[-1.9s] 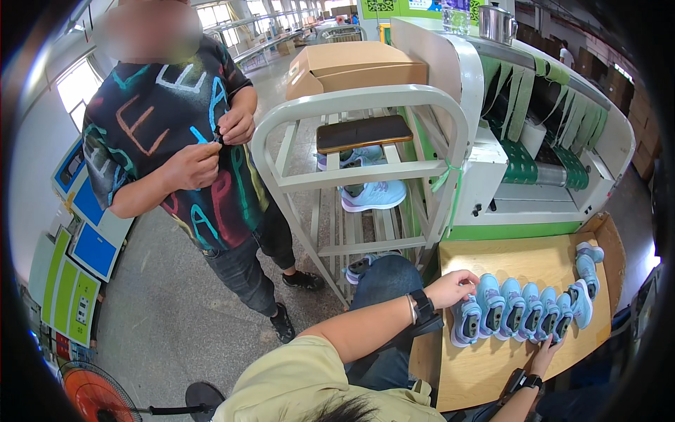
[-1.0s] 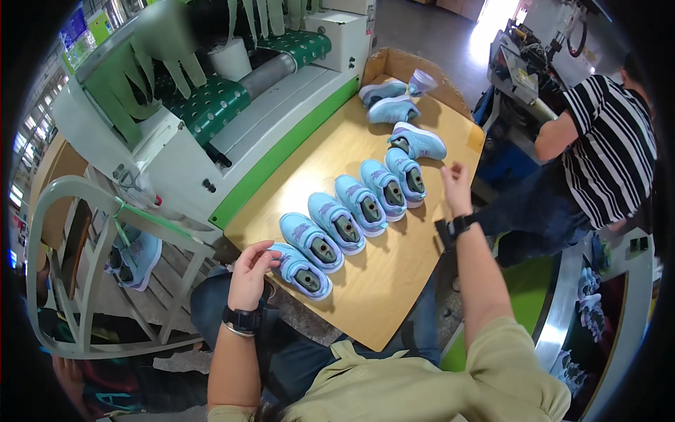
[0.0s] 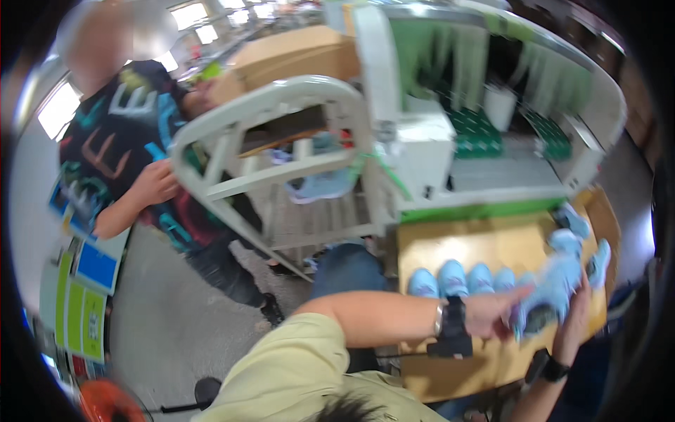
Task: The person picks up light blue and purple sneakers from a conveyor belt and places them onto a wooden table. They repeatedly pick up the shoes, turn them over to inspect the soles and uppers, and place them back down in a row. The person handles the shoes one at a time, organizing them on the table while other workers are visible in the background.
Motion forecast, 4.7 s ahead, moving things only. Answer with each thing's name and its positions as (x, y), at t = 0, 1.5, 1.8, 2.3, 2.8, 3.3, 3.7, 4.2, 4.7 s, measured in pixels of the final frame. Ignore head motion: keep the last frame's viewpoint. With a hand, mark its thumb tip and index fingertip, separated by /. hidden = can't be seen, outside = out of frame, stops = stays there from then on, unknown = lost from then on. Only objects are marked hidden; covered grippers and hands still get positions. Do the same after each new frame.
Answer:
light blue and purple sneaker: (548, 296) (458, 103) (458, 103) (458, 103) (458, 103) (458, 103) (458, 103) hidden hidden
light blue and purple sneaker: (599, 264) (599, 269) (591, 266) (546, 254) (496, 211) (484, 235) (480, 231) (510, 251) outside
left hand: (530, 279)/(539, 306) (479, 206)/(492, 203) (486, 212)/(498, 210) (506, 258)/(524, 275) (475, 207)/(508, 224) (465, 217)/(485, 242) (458, 221)/(480, 242) (482, 231)/(491, 253) (503, 323)/(517, 316)
right hand: (584, 295)/(579, 279) (593, 286)/(610, 276) unknown

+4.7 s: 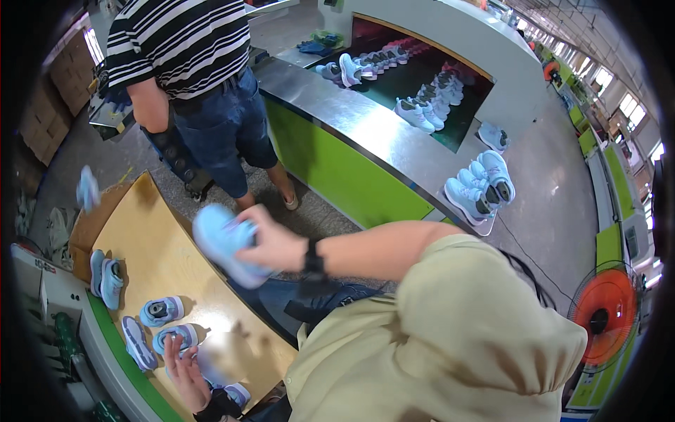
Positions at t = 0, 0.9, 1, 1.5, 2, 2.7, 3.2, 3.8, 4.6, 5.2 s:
light blue and purple sneaker: (230, 245) (419, 173) stops
light blue and purple sneaker: (111, 284) (111, 284) (111, 284) (115, 304) (140, 307) (140, 307) (140, 307) (157, 281) hidden hidden
light blue and purple sneaker: (88, 190) (88, 190) (88, 190) (88, 190) (88, 190) (132, 196) (112, 313) hidden hidden hidden
left hand: (175, 358)/(167, 335) (158, 390)/(149, 375) (159, 390)/(151, 376) (157, 400)/(155, 387) (163, 392)/(162, 380) (156, 373)/(157, 362) (142, 384)/(140, 357) unknown
right hand: (246, 254)/(246, 218) (284, 228)/(272, 222) (250, 249)/(235, 246) (131, 277)/(103, 280) (152, 263)/(163, 259) (144, 195)/(138, 190) (145, 286)/(133, 263) (168, 286)/(153, 266) unknown

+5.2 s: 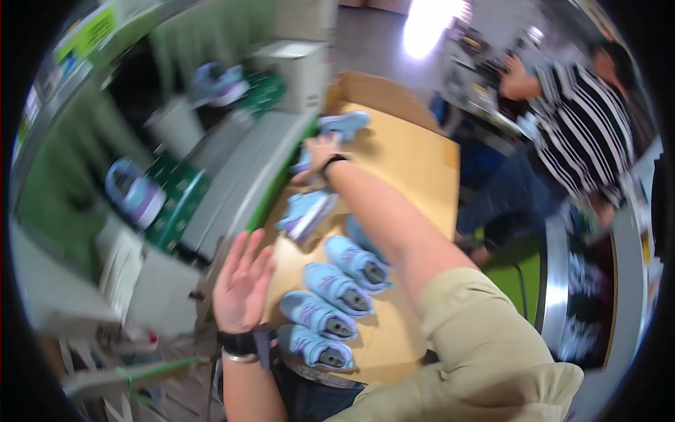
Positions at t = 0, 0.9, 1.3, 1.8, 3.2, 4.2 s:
light blue and purple sneaker: (311, 158) (318, 246) (175, 201) (147, 200) (137, 189) hidden
light blue and purple sneaker: (364, 234) (376, 238) (380, 239) (350, 126) (230, 91) hidden
light blue and purple sneaker: (307, 214) (307, 214) (307, 214) (307, 214) (400, 226) (396, 253)
left hand: (229, 256)/(244, 232) (230, 249)/(304, 234) (172, 223)/(188, 187) (176, 228)/(191, 200) (348, 271)/(320, 224) (296, 234)/(302, 220)
right hand: (301, 185)/(311, 140) (357, 253)/(368, 189) (400, 255)/(401, 227) (372, 133)/(382, 102) (402, 253)/(418, 207) (382, 277)/(390, 239)

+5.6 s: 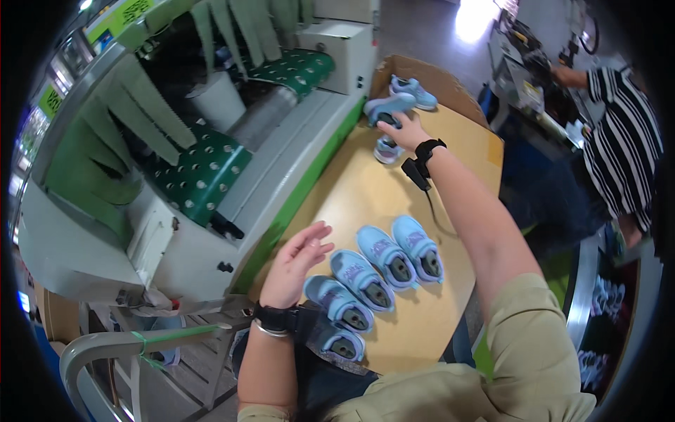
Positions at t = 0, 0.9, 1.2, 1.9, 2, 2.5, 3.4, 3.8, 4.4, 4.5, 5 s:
light blue and purple sneaker: (418, 249) (414, 250) (402, 165) (214, 62) (214, 62) (214, 62) (214, 62) (214, 62) (214, 62) (214, 62) hidden
light blue and purple sneaker: (388, 147) (194, 187) (189, 183) (162, 181) (162, 181) (162, 181) (162, 181) (162, 181) hidden hidden hidden
light blue and purple sneaker: hidden (368, 148) (368, 148) (389, 157) (389, 170) (421, 221) (199, 186) (191, 175) (173, 165) stops
light blue and purple sneaker: (387, 257) (387, 257) (387, 257) (387, 257) (387, 257) (387, 257) (372, 147) (286, 58) (266, 58) stops
light blue and purple sneaker: hidden hidden hidden hidden hidden hidden hidden hidden (373, 148) (373, 148) (367, 165)
left hand: (315, 242)/(321, 225) (189, 201)/(221, 163) (198, 197)/(230, 167) (222, 205)/(245, 176) (229, 209)/(251, 180) (275, 214)/(294, 192) (220, 213)/(230, 180) (224, 208)/(236, 176) (258, 215)/(273, 191) (257, 214)/(274, 191) (252, 213)/(270, 189)
right hand: (381, 145)/(389, 127) (424, 271)/(430, 234) (423, 179)/(436, 134) (370, 148)/(379, 130) (382, 174)/(381, 152) (426, 232)/(439, 201) (389, 168)/(408, 126) (318, 75)/(305, 35) (414, 259)/(409, 230) (406, 240)/(404, 210) (381, 199)/(381, 170)

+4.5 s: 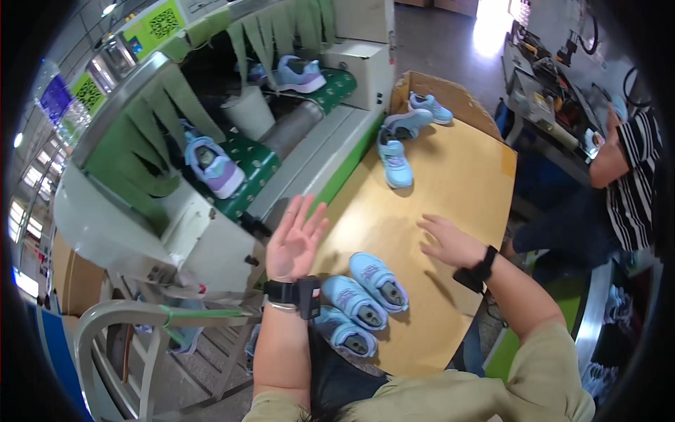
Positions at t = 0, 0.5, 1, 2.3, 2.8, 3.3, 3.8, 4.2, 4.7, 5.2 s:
light blue and purple sneaker: (394, 160) (390, 176) (455, 248) hidden hidden hidden hidden outside stops
light blue and purple sneaker: hidden hidden hidden (456, 156) (445, 154) (461, 253) (438, 243) (448, 272) stops
left hand: (286, 215)/(302, 195) (281, 214)/(299, 193) (308, 197)/(323, 183) (298, 216)/(317, 202) (303, 231)/(319, 211) (307, 226)/(325, 208) (295, 223)/(313, 209) (333, 213)/(346, 201) (331, 218)/(342, 208) (314, 213)/(326, 205)
right hand: (423, 248)/(423, 219) (402, 209)/(402, 182) (429, 260)/(441, 236) (550, 358)/(554, 350) (451, 167)/(462, 153) (473, 250)/(465, 235) (431, 269)/(441, 234) (437, 292)/(449, 262) stops

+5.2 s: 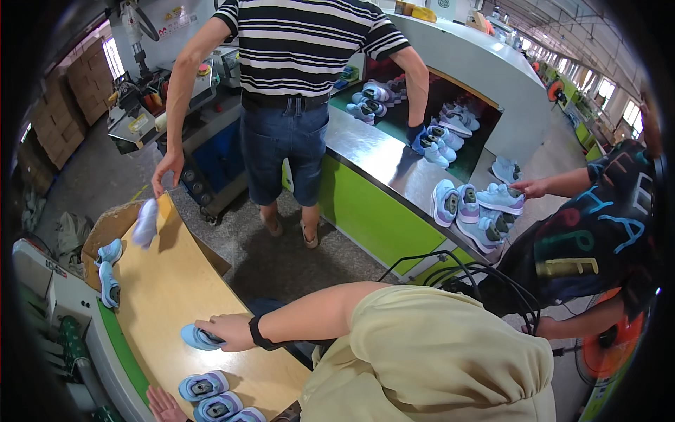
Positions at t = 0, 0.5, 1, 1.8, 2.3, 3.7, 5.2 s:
light blue and purple sneaker: (205, 335) (309, 271) (519, 178) (485, 202) hidden hidden hidden
light blue and purple sneaker: hidden hidden hidden hidden hidden (120, 324) (212, 318)
left hand: (148, 404)/(148, 391) (146, 405)/(145, 388) (150, 406)/(149, 392) (153, 413)/(151, 398) (159, 421)/(155, 405) outside/(107, 418) (162, 408)/(157, 400)
right hand: (227, 346)/(199, 324) (328, 286)/(318, 252) (512, 182)/(532, 172) (349, 243)/(343, 239) (162, 281)/(138, 259) (216, 388)/(186, 373) (197, 332)/(186, 310)

